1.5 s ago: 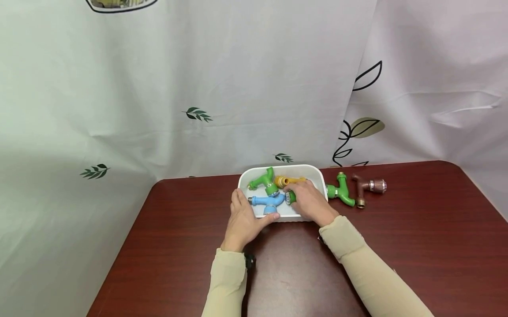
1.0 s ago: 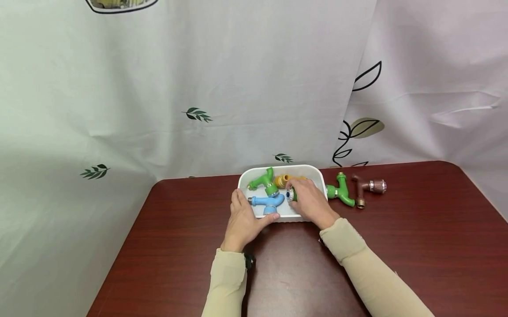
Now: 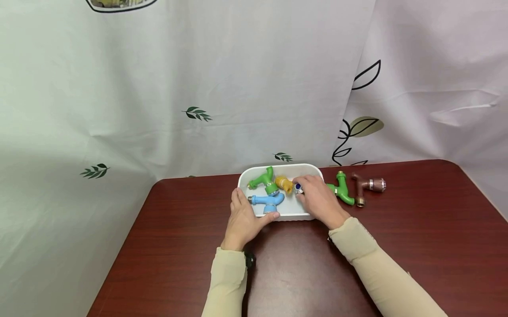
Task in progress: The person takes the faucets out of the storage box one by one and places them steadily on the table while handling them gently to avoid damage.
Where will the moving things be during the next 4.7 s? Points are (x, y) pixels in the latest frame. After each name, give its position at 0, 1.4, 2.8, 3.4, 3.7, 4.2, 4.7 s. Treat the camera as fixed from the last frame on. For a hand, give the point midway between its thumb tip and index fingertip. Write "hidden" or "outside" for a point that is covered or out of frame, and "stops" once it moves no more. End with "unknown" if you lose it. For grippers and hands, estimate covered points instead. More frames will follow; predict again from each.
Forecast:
green faucet: (299, 188) (311, 188) (318, 175) (327, 176) (337, 177) (347, 177) (361, 179)
right hand: (293, 189) (310, 182) (327, 173) (339, 174) (348, 175) (360, 175) (376, 176)

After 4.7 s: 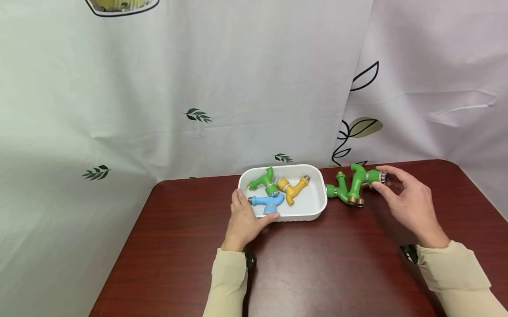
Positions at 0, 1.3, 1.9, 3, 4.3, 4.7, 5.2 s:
green faucet: (360, 179) (387, 180) (395, 182) (396, 192) (393, 192) stops
right hand: (375, 176) (409, 179) (417, 181) (418, 191) (417, 192) (418, 185) (419, 179)

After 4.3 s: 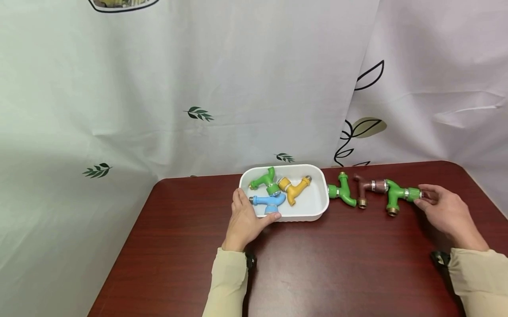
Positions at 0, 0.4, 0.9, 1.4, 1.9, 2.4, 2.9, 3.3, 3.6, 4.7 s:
right hand: (421, 193) (422, 186) (423, 181) (419, 180) (404, 180) (388, 183) (360, 185) (341, 186) (328, 188) (294, 189)

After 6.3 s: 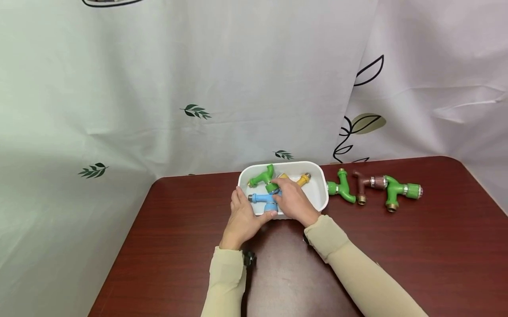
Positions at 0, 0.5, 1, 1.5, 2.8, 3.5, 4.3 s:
right hand: (268, 189) (265, 193) (264, 196) (267, 192) (272, 183) (275, 180) (277, 176)

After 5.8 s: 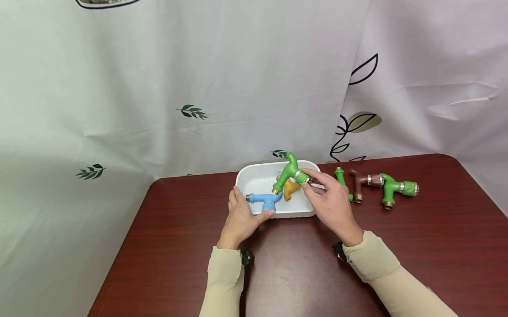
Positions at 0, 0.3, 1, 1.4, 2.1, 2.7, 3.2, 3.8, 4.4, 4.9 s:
green faucet: (290, 172) (298, 174) (318, 178) (325, 183) (334, 193) (337, 202) (336, 209) (333, 212) stops
right hand: (301, 178) (311, 180) (333, 183) (344, 186) (354, 197) (355, 205) (352, 211) (347, 214) stops

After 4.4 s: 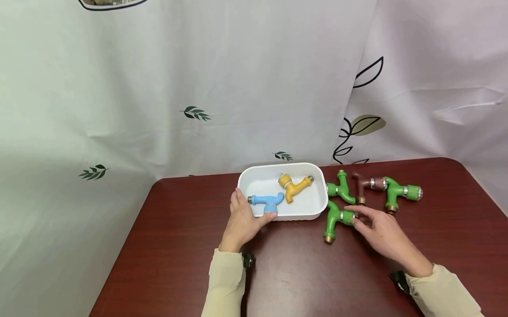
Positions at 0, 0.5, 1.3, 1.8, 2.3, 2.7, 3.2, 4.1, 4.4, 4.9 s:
right hand: (346, 215) (348, 217) (350, 218) (353, 214) (356, 208) (352, 205) (340, 196) (315, 179) (307, 176) (295, 171)

